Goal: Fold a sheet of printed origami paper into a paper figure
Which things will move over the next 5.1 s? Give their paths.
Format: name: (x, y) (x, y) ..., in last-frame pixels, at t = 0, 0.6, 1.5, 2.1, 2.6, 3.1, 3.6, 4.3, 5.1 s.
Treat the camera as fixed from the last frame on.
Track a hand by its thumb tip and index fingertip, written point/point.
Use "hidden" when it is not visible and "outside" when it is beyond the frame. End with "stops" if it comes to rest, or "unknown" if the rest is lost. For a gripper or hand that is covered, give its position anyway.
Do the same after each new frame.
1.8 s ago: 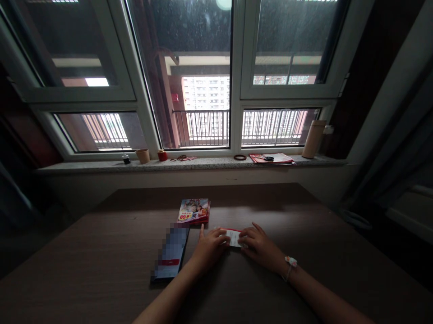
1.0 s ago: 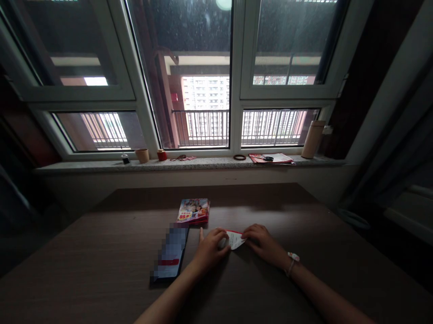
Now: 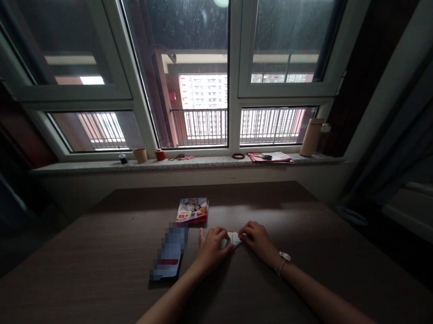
right hand: (241, 234)/(239, 236) (240, 239)/(239, 237) (240, 240)/(239, 237) (240, 237)/(238, 235) (240, 238)/(238, 235) (240, 238)/(239, 235) (239, 239)/(239, 235) (239, 240)/(240, 229) (246, 232)/(245, 221)

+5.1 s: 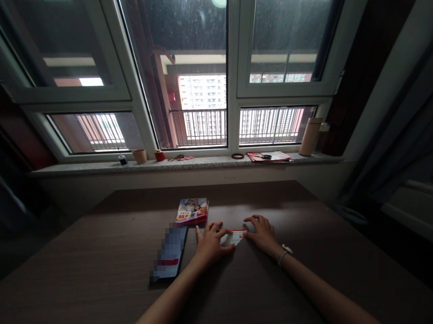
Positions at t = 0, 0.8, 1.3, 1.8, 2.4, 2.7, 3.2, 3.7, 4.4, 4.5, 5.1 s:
right hand: (246, 232)/(245, 221) (254, 225)/(250, 220) (247, 229)/(247, 223) (243, 234)/(242, 222) (243, 244)/(240, 223) (242, 245)/(240, 226) (241, 244)/(241, 228) (245, 233)/(245, 223) (252, 223)/(250, 220) stops

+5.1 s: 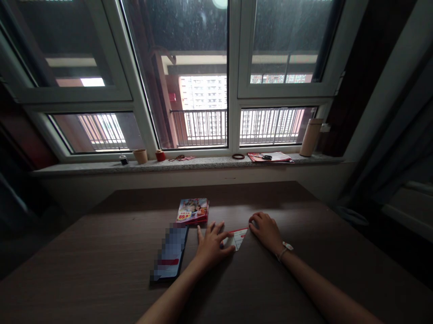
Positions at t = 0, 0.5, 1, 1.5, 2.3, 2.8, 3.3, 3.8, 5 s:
right hand: (251, 223)/(250, 222) (248, 228)/(249, 222) (243, 239)/(243, 226) (240, 249)/(240, 229) (242, 242)/(242, 228) (247, 230)/(245, 224) (250, 225)/(248, 222) (250, 225)/(248, 224) (240, 242)/(239, 243)

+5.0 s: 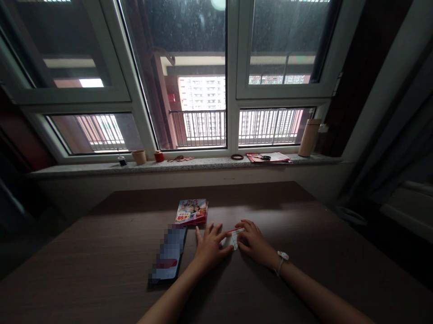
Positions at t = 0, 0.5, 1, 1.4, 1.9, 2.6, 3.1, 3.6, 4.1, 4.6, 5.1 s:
white and red printed origami paper: (233, 238) (232, 238) (233, 238) (234, 238) (234, 238) (234, 237) (234, 237) (234, 238) (232, 240) (231, 237) (231, 230)
right hand: (239, 243)/(238, 243) (237, 249)/(235, 249) (239, 246)/(238, 246) (241, 238)/(240, 239) (245, 228)/(244, 229) (246, 226)/(245, 226) (247, 225)/(244, 224) (245, 228)/(241, 224) (241, 238)/(236, 236) (241, 236)/(237, 235) (245, 227)/(240, 228)

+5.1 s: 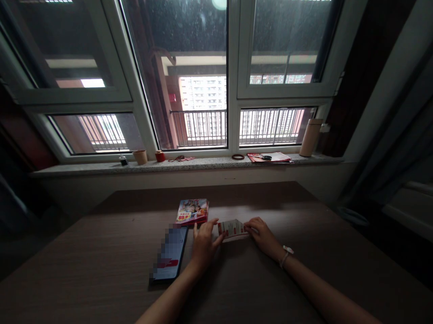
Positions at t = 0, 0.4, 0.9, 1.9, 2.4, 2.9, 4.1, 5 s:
white and red printed origami paper: (232, 229) (232, 232) (231, 231) (231, 230) (231, 231) (231, 232) (233, 240) (234, 239)
left hand: (221, 233)/(219, 220) (221, 239)/(223, 224) (225, 239)/(229, 235) (231, 245)/(231, 230) (229, 243)/(231, 234) (228, 240)/(230, 236) (231, 248)/(230, 242) (233, 246)/(230, 241)
right hand: (246, 227)/(241, 228) (245, 230)/(240, 226) (241, 236)/(237, 235) (240, 242)/(237, 237) (240, 246)/(236, 234) (240, 237)/(239, 237) (239, 233)/(240, 233) (239, 234)/(239, 232)

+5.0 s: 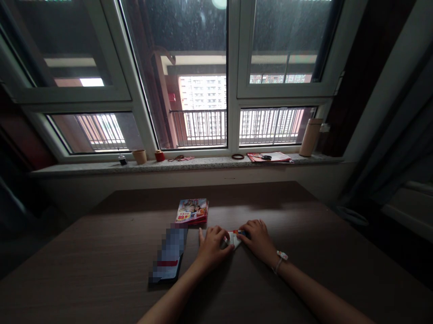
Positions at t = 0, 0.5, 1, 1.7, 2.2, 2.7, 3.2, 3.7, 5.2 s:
left hand: (232, 246)/(230, 241) (233, 247)/(234, 238) (231, 245)/(234, 236) (233, 245)/(236, 235) (233, 246)/(236, 234) (233, 245)/(233, 237) (235, 247)/(233, 237) (235, 248)/(233, 238) (236, 246)/(236, 234)

